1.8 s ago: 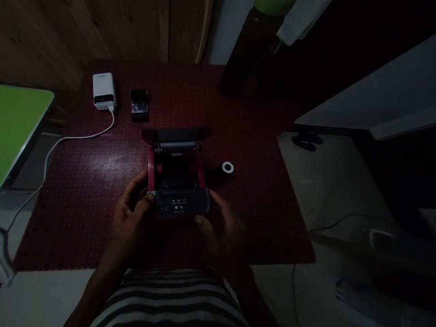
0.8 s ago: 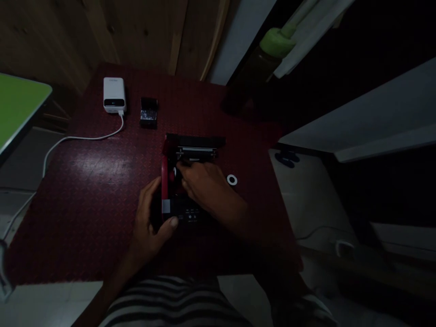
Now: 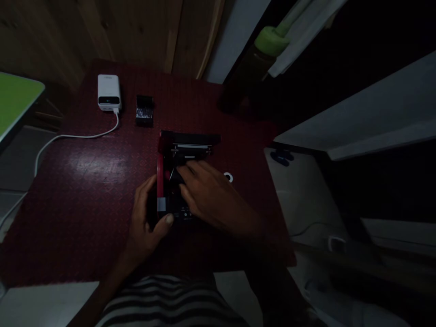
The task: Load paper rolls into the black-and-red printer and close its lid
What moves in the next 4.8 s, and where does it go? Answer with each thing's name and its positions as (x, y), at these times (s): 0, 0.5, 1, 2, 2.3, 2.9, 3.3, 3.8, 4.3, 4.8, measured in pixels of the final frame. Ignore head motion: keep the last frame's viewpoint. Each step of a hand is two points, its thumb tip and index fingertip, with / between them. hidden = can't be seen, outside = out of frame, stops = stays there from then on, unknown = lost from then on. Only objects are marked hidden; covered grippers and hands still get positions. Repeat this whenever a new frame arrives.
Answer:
black paper roll with white end: (176, 174) (234, 193) (239, 230) (227, 217) stops
black paper roll with white end: (228, 178) (228, 178) (228, 178) (228, 178) (228, 179) (215, 186) (176, 177) hidden hidden hidden
left hand: (170, 211)/(157, 176) (168, 211)/(156, 177) (167, 208)/(154, 175) (166, 209)/(152, 175) (166, 210)/(151, 176) (168, 211)/(157, 176) (170, 212)/(157, 177) (169, 210)/(157, 176) (165, 139)/(172, 137) (169, 189)/(158, 164)
right hand: (183, 184)/(175, 181) (241, 195)/(209, 182) (233, 235)/(232, 223) (231, 223)/(230, 196) (225, 188)/(227, 172) (220, 192)/(210, 176) (188, 182)/(176, 184) (192, 185)/(166, 179) (201, 198)/(188, 201) (198, 210)/(187, 206)

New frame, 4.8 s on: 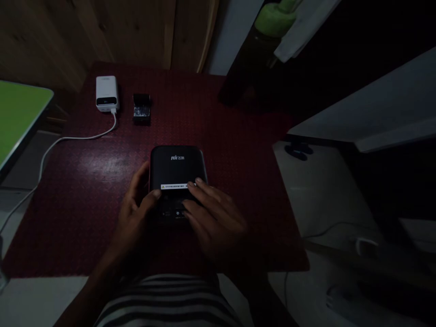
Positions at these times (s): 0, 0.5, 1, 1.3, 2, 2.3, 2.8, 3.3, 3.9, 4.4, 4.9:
black paper roll with white end: hidden hidden hidden hidden hidden hidden hidden hidden (248, 164) (229, 174) (227, 174)
left hand: (160, 186)/(151, 161) (159, 189)/(151, 165) (158, 196)/(150, 172) (158, 197)/(150, 173) (158, 200)/(153, 172) (156, 199)/(152, 173) (167, 213)/(151, 174) (169, 215)/(150, 174) (166, 212)/(150, 173) stops
right hand: (190, 208)/(179, 204) (196, 208)/(183, 196) (200, 214)/(211, 190) (200, 214)/(213, 189) (204, 213)/(215, 191) (203, 213)/(208, 195) (179, 177)/(169, 180) (179, 172)/(165, 168) (239, 170)/(246, 159) (228, 185)/(232, 170) (223, 219)/(222, 205)

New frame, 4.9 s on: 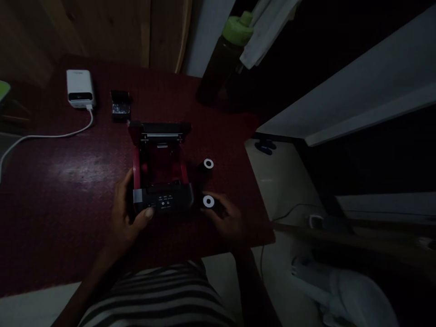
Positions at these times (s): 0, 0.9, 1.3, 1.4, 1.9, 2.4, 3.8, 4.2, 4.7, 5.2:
black paper roll with white end: (208, 203) hidden hidden hidden hidden hidden hidden (162, 154) (158, 161) (155, 167)
left hand: (151, 205)/(134, 169) (154, 207)/(131, 169) (147, 203)/(132, 169) (137, 194)/(128, 165) (126, 113)/(140, 121) (144, 174)/(131, 156) (140, 187)/(131, 170) (141, 195)/(133, 169) (142, 201)/(132, 170) (143, 201)/(133, 170)
right hand: (205, 207)/(204, 195) (161, 174)/(152, 172) (160, 186)/(150, 189) (162, 188)/(154, 193) (166, 180)/(158, 191) (175, 194)/(161, 200) (184, 209)/(187, 190) (185, 210)/(189, 189) (167, 167)/(156, 168) (161, 172)/(157, 173)

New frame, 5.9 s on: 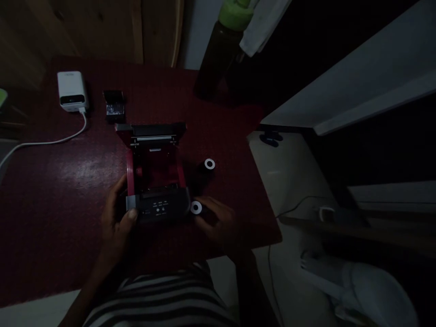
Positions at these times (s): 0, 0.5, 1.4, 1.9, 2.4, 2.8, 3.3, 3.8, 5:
black paper roll with white end: (208, 167) (208, 167) (148, 173) hidden hidden hidden hidden hidden hidden
left hand: (135, 205)/(127, 175) (134, 204)/(125, 176) (136, 207)/(127, 175) (138, 207)/(128, 176) (113, 131)/(126, 128) (134, 180)/(123, 159) (135, 183)/(129, 165) (133, 196)/(129, 174) (134, 208)/(127, 176)
right hand: (198, 212)/(189, 201) (223, 184)/(222, 172) (161, 173)/(151, 176) (162, 176)/(140, 179) (161, 191)/(152, 197) (165, 201)/(156, 198) (167, 203)/(157, 191) (190, 208)/(190, 189) (157, 170)/(150, 175)

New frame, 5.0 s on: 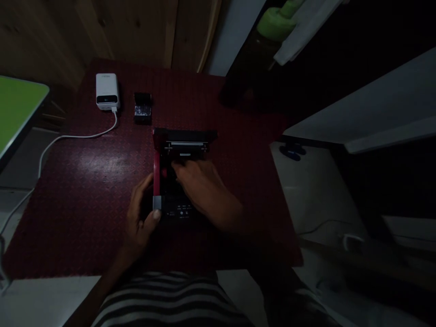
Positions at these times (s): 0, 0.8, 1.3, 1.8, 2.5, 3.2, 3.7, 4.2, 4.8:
black paper roll with white end: (217, 217) (217, 217) (217, 217) (219, 217) (171, 174) hidden hidden hidden hidden
black paper roll with white end: hidden (238, 174) (227, 178) stops
left hand: (159, 208)/(153, 176) (158, 206)/(152, 174) (158, 205)/(152, 174) (158, 206)/(153, 174) (159, 206)/(153, 175) (149, 175)/(147, 152) (162, 158)/(162, 149) (168, 180)/(158, 159) (158, 195)/(152, 173)
right hand: (180, 173)/(172, 177) (227, 179)/(229, 166) (224, 186)/(227, 173) (218, 220)/(211, 208) (183, 176)/(177, 182) (177, 191)/(170, 195) (192, 204)/(178, 205) (191, 208)/(182, 200) (202, 221)/(211, 199)

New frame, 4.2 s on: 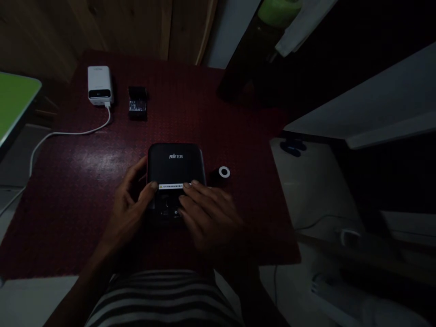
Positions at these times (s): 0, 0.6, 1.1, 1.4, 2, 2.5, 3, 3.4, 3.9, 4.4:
black paper roll with white end: hidden hidden hidden hidden (175, 159) (175, 159) (189, 171) (205, 185) (221, 209) (220, 211)
left hand: (161, 178)/(151, 157) (152, 194)/(146, 171) (155, 193)/(149, 169) (153, 193)/(148, 168) (152, 204)/(145, 170) stops
right hand: (185, 207)/(175, 198) (197, 220)/(207, 197) (198, 219)/(202, 199) (198, 220)/(203, 198) (207, 187)/(195, 177) (182, 173)/(176, 171) unknown

